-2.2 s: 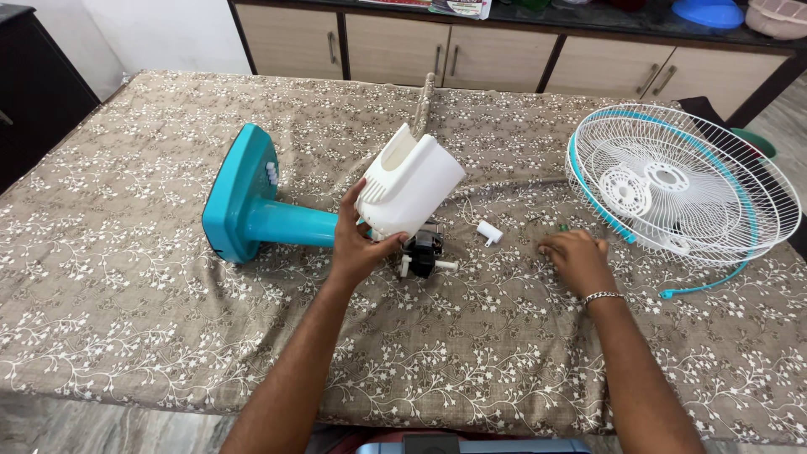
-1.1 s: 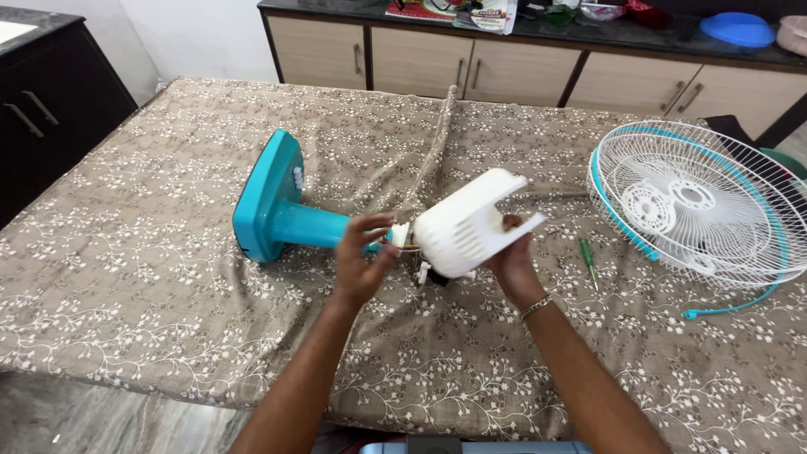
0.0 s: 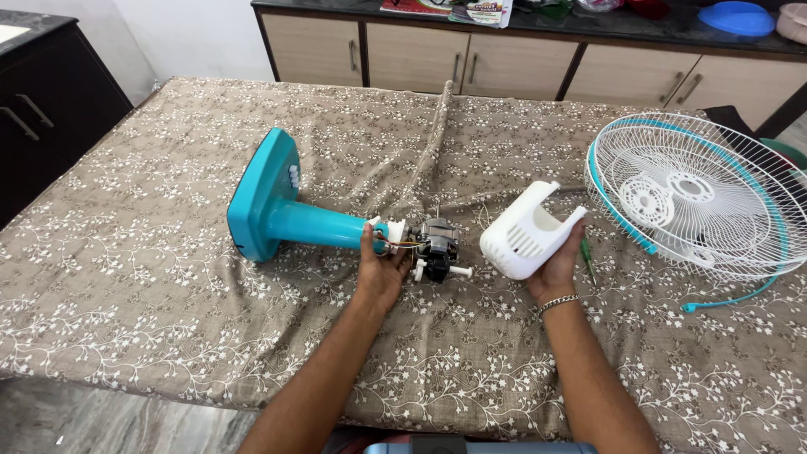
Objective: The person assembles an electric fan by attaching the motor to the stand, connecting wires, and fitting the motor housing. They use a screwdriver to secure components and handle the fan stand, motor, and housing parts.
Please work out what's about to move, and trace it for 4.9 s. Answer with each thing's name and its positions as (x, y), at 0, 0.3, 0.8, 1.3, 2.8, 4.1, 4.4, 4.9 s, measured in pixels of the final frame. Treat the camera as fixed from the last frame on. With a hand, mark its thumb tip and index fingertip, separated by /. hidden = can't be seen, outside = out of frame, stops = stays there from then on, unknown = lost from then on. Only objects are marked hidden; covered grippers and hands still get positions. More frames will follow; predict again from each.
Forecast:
teal fan stand with motor: (306, 223) (306, 224) (304, 223) (275, 213) (273, 224) (264, 247) (261, 245) (259, 242)
white motor housing: (530, 231) (542, 223) (532, 221) (497, 240) (420, 257) (415, 246) (409, 252) (407, 258)
left hand: (368, 228)/(382, 234) (389, 228)/(385, 233) (381, 229)/(385, 233) (343, 198)/(353, 202) (358, 227)/(366, 223) (315, 239)/(353, 223) (305, 240)/(341, 222) (300, 234)/(334, 218)
right hand: (589, 221)/(541, 203) (588, 223)/(541, 203) (574, 228)/(526, 208) (516, 243)/(518, 216) (423, 260)/(451, 232) (417, 298)/(452, 234) (413, 301)/(447, 238) (415, 317)/(446, 238)

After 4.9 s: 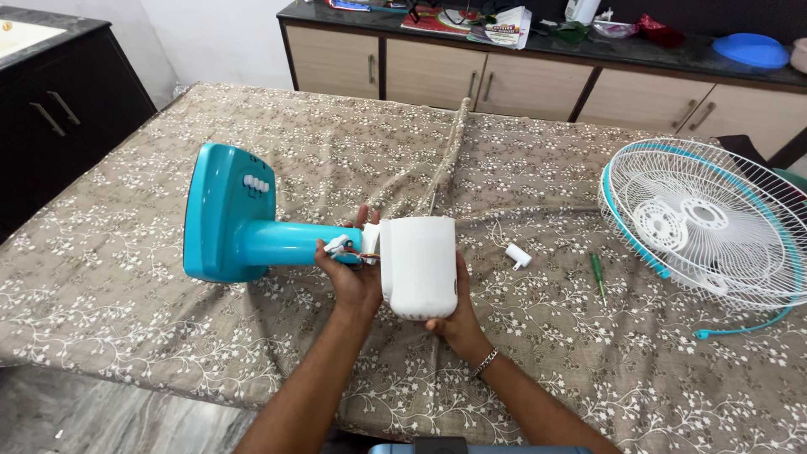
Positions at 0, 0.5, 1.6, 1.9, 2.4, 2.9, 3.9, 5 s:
teal fan stand with motor: (276, 243) (296, 233) (295, 211) (295, 210) (302, 239) (291, 243) stops
white motor housing: (419, 266) (440, 250) (442, 262) (445, 257) (443, 251) (443, 255) stops
left hand: (315, 238)/(349, 224) (337, 228)/(364, 230) (338, 206)/(360, 215) (343, 212)/(361, 222) (346, 237)/(368, 251) (395, 215)/(376, 225) (447, 191)/(446, 194) (354, 271)/(359, 294)
right hand: (425, 325)/(458, 249) (443, 297)/(480, 238) (436, 323)/(486, 247) (458, 302)/(484, 241) (463, 280)/(475, 238) (465, 287)/(477, 239) (458, 301)/(475, 244) (458, 296)/(475, 242)

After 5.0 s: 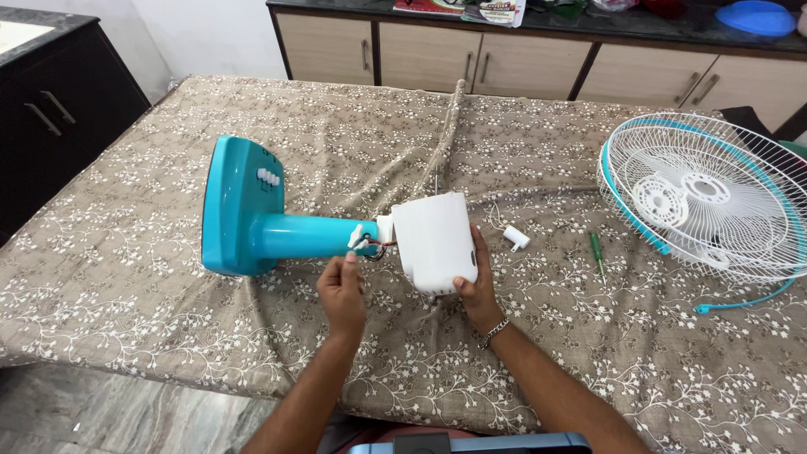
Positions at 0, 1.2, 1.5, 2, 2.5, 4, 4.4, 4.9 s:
teal fan stand with motor: (288, 236) (278, 224) (276, 218) (274, 220) (259, 239) (258, 232) (259, 231) (269, 251)
white motor housing: (435, 242) (428, 245) (431, 235) (427, 234) (410, 258) (461, 209) stops
left hand: (350, 258)/(355, 281) (318, 213)/(333, 206) (317, 202)/(341, 194) (334, 204)/(343, 196) (302, 214)/(316, 207) (286, 215)/(317, 209) (309, 211)/(321, 212) (318, 225)/(326, 220)
right hand: (455, 280)/(471, 225) (434, 283)/(467, 225) (447, 276)/(470, 218) (426, 282)/(469, 225) (416, 309)/(425, 256) (447, 253)/(463, 218) (438, 253)/(440, 241) (441, 248)/(441, 237)

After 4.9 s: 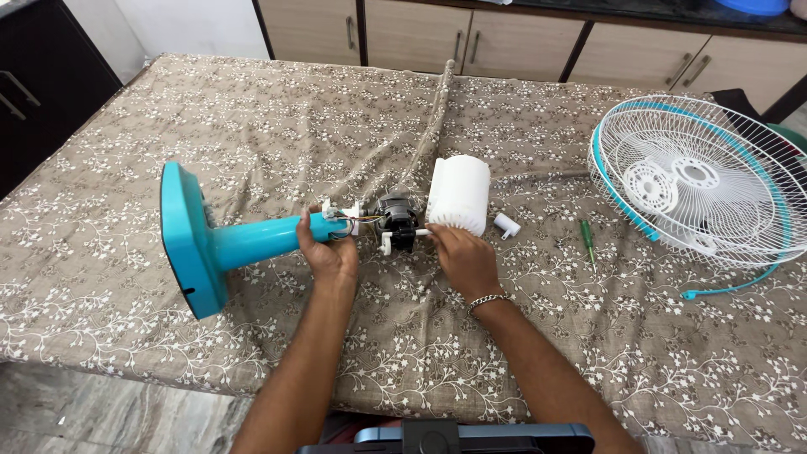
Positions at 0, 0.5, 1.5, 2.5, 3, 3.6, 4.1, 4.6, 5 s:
left hand: (303, 215)/(311, 210) (310, 222)/(322, 211) (317, 221)/(335, 211) (317, 220)/(337, 211) (318, 220)/(338, 212) (319, 220)/(338, 211) (318, 221)/(338, 211) (319, 222)/(338, 212) (326, 223)/(346, 211)
right hand: (430, 238)/(431, 227) (455, 230)/(474, 243) (496, 218)/(496, 214) (567, 235)/(558, 227) (560, 244)/(560, 234) (553, 243)/(549, 237) (544, 244)/(544, 240) (547, 245)/(549, 240) (545, 242)/(551, 238)

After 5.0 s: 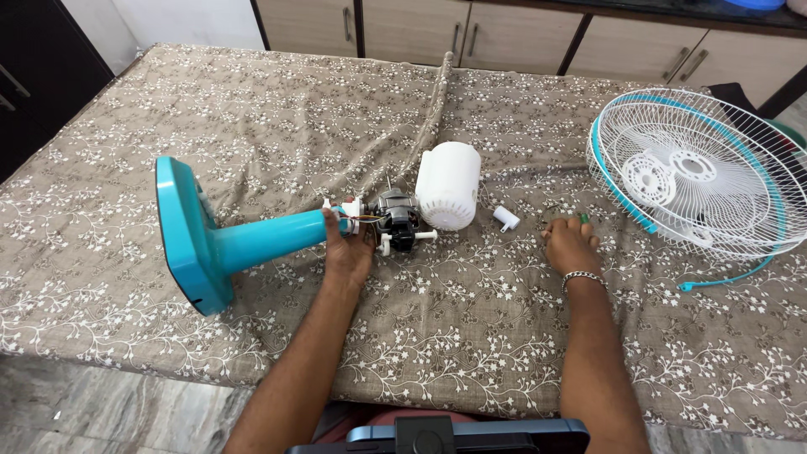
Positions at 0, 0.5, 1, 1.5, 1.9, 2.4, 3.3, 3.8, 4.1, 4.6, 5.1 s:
green screwdriver: (584, 218) (584, 218) (584, 218) (584, 218) (584, 218) (584, 218) (584, 218) (584, 218) (584, 218) (583, 207) (583, 199)
left hand: (325, 214)/(345, 201) (356, 212)/(356, 206) (372, 217)/(355, 210) (368, 213)/(360, 214) (368, 213)/(357, 211) (370, 212)/(362, 212) (367, 211)/(356, 212) (366, 213)/(350, 211) stops
right hand: (544, 234)/(551, 230) (541, 235)/(548, 232) (522, 207)/(521, 209) (436, 232)/(434, 230) (412, 215)/(414, 212) (404, 208)/(400, 204) (401, 207)/(402, 207) (416, 188)/(427, 187) (488, 187)/(498, 191) (552, 219)/(560, 217) (575, 205)/(580, 207)

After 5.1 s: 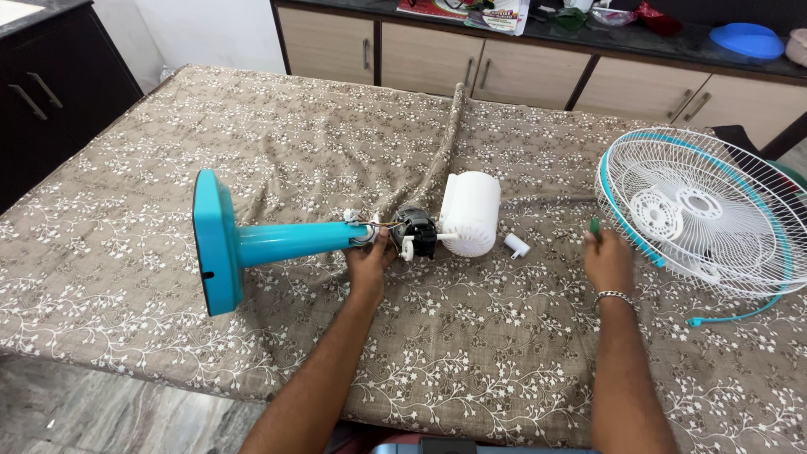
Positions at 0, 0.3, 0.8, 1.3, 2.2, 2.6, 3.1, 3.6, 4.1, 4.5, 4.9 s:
green screwdriver: (595, 231) (511, 220) (438, 248) (432, 262) (439, 264) (438, 262) (439, 263) (437, 261) (423, 243) stops
right hand: (585, 236)/(590, 238) (505, 222)/(507, 217) (428, 255)/(438, 238) (431, 259)/(426, 253) (435, 260)/(431, 253) (437, 260)/(432, 254) (437, 258)/(429, 253) (441, 259)/(425, 251) (422, 268)/(406, 258) (424, 261)/(418, 235) (422, 267)/(417, 250)

